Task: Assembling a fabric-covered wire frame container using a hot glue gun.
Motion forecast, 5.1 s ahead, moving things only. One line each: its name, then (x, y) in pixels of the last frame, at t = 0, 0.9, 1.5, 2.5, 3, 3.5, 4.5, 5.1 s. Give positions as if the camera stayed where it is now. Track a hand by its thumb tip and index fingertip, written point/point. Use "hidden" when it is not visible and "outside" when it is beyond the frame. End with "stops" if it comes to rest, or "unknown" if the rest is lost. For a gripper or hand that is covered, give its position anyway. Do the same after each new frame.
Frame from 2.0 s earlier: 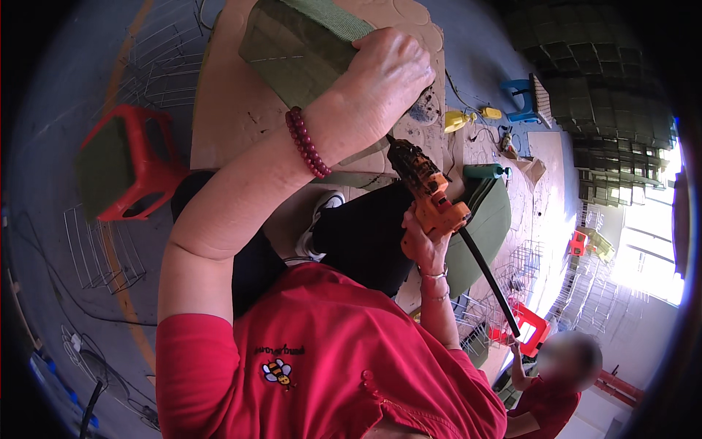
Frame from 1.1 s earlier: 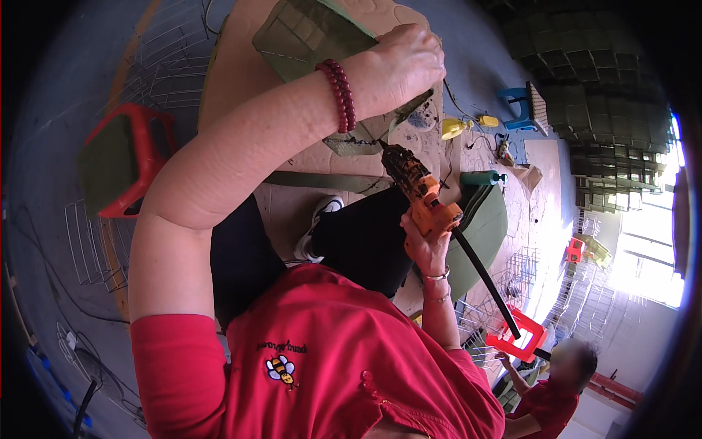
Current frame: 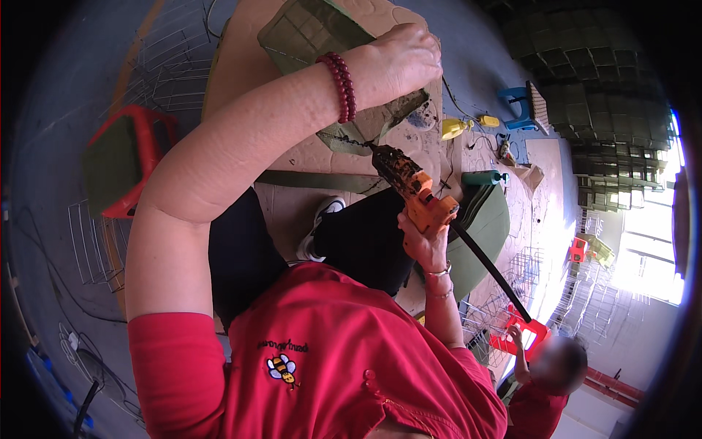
orange hot glue gun: (421, 198) (420, 197) (429, 195) (428, 193) (431, 193) (429, 192) (425, 197) (457, 190)
left hand: (414, 71)/(416, 72) (416, 71)/(417, 72) (415, 65)/(416, 66) (420, 56)/(419, 57) (414, 57)/(417, 59) (416, 57)/(418, 59) (416, 48)/(417, 51) (391, 36)/(394, 37)
right hand: (399, 217)/(406, 203) (399, 216)/(408, 203) (405, 212)/(414, 199) (401, 211)/(418, 204) (403, 213)/(417, 202) (400, 211)/(416, 201) (403, 213)/(412, 199) (428, 203)/(437, 184)

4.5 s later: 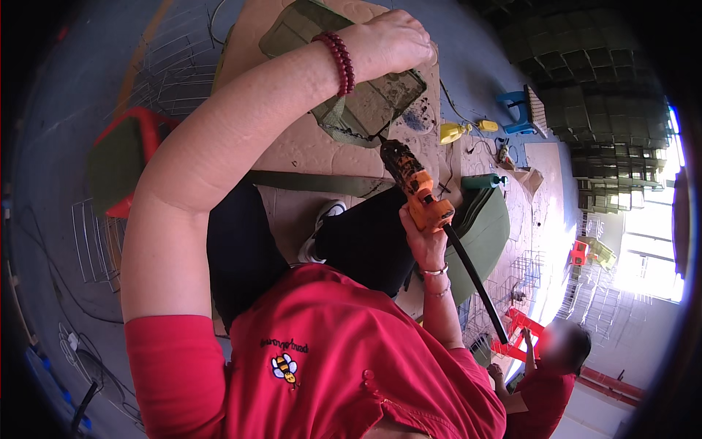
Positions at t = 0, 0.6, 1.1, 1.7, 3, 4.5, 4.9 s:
green fabric-covered wire frame container: (344, 79) (346, 76) (335, 61) (319, 59) (349, 62) stops
orange hot glue gun: (422, 195) (451, 187) (455, 151) (411, 130) (463, 138) stops
left hand: (412, 52)/(413, 55) (387, 41)/(390, 42) (350, 15)/(355, 10) (328, 15)/(298, 13) (318, 120)/(335, 103) (291, 95)/(309, 72) (302, 101)/(332, 78)
right hand: (402, 213)/(410, 199) (425, 202)/(434, 183) (453, 158)/(440, 147) (408, 126)/(397, 135) (356, 141)/(356, 108) (377, 113)/(372, 77) (349, 116)/(350, 86)

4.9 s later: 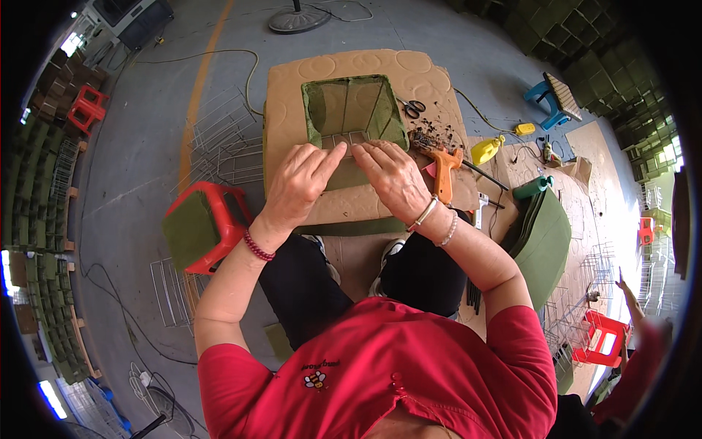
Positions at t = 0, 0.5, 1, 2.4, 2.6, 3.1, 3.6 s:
left hand: (327, 166)/(342, 143) (336, 164)/(348, 137) (341, 166)/(354, 139) (345, 177)/(359, 157) (343, 181)/(354, 160) (345, 191)/(357, 172) (345, 189)/(359, 170)
right hand: (367, 169)/(360, 145) (391, 165)/(388, 139) (417, 170)/(402, 152) (398, 189)/(393, 167) (424, 158)/(411, 123) (414, 166)/(403, 156) (421, 143)/(397, 130)

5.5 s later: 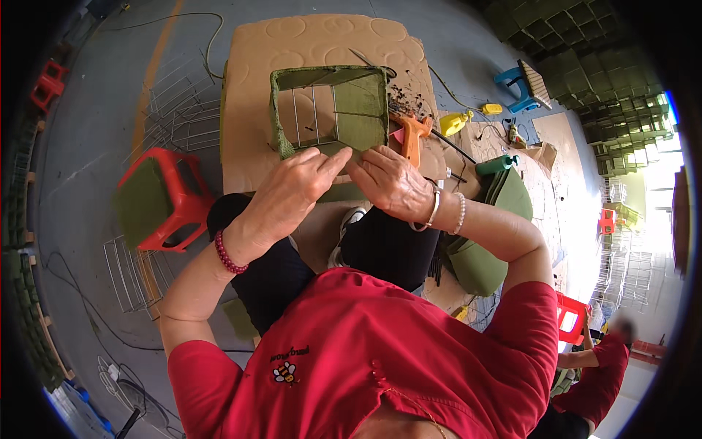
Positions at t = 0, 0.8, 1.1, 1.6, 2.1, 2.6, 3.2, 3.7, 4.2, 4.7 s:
green fabric-covered wire frame container: (330, 112) (324, 104) (332, 87) (321, 80) (315, 81) (326, 88) (316, 88) stops
left hand: (323, 179)/(348, 148) (308, 163)/(333, 127) (322, 136)/(343, 102) (311, 158)/(332, 138) (338, 130)/(373, 89) (302, 120)/(323, 93) (335, 107)/(362, 80) (304, 117)/(325, 88) (297, 121)/(323, 80) (284, 120)/(313, 88)
right hand: (364, 187)/(360, 173) (339, 168)/(329, 147) (355, 154)/(343, 126) (367, 125)/(354, 109) (375, 99)/(361, 84) (343, 138)/(343, 116) (363, 119)/(363, 113) (335, 133)/(327, 111) (326, 131)/(320, 118) (313, 127)/(319, 118)

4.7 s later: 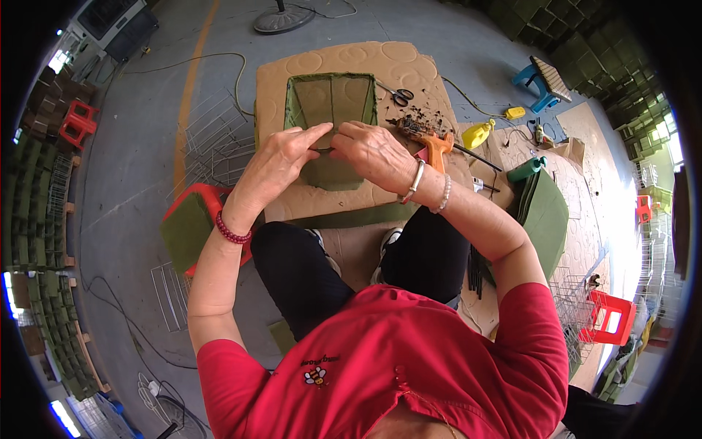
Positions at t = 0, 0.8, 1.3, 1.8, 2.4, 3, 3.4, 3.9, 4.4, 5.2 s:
green fabric-covered wire frame container: (330, 124) (336, 125) (333, 128) (365, 142) (382, 154) (387, 153) (386, 149) (391, 147) (392, 139) (371, 127)
left hand: (311, 154)/(331, 123) (321, 160)/(340, 127) (327, 159)/(341, 123) (387, 191)/(419, 160) (418, 204)/(445, 183) (410, 206)/(440, 185) (406, 203)/(437, 182) (399, 200)/(429, 181) (377, 187)/(395, 159) (329, 82)/(336, 61)
right hand: (337, 158)/(341, 149) (357, 162)/(353, 149) (360, 127)/(365, 119) (412, 148)/(429, 159) (424, 141)/(440, 150) (428, 112)/(435, 119) (425, 125)/(438, 123) (427, 114)/(427, 106) (412, 106)/(422, 111) (398, 107)/(409, 108)

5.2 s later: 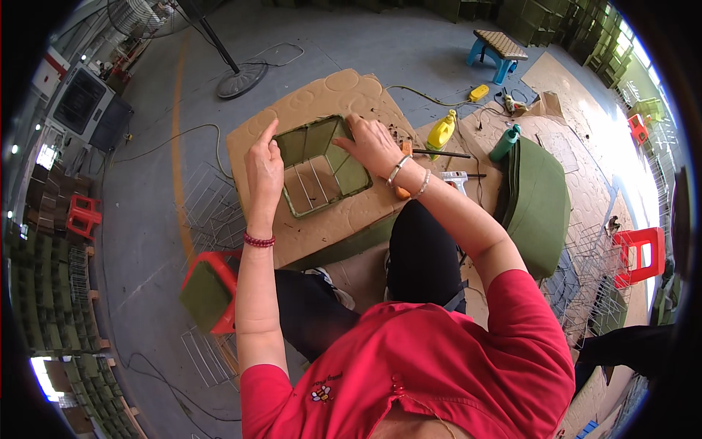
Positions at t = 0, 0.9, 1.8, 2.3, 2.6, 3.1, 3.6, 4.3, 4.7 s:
green fabric-covered wire frame container: (321, 166) (312, 169) (290, 158) (285, 152) (289, 157) (290, 167) (301, 157) (294, 175) (291, 166)
left hand: (271, 141)/(272, 120) (339, 170)/(340, 164) (310, 201)/(310, 202) (339, 268)/(342, 267) (313, 252)/(312, 246) (278, 132)/(267, 116) (273, 127)/(256, 107) (291, 151)/(293, 136) (330, 180)/(327, 174)
right hand: (339, 139)/(352, 135) (314, 135)/(322, 131) (320, 136)/(325, 138) (317, 132)/(321, 131) (320, 136)/(328, 139) (316, 150)/(327, 154) (328, 136)/(337, 144) (344, 164)/(349, 168) (341, 167)/(347, 172)

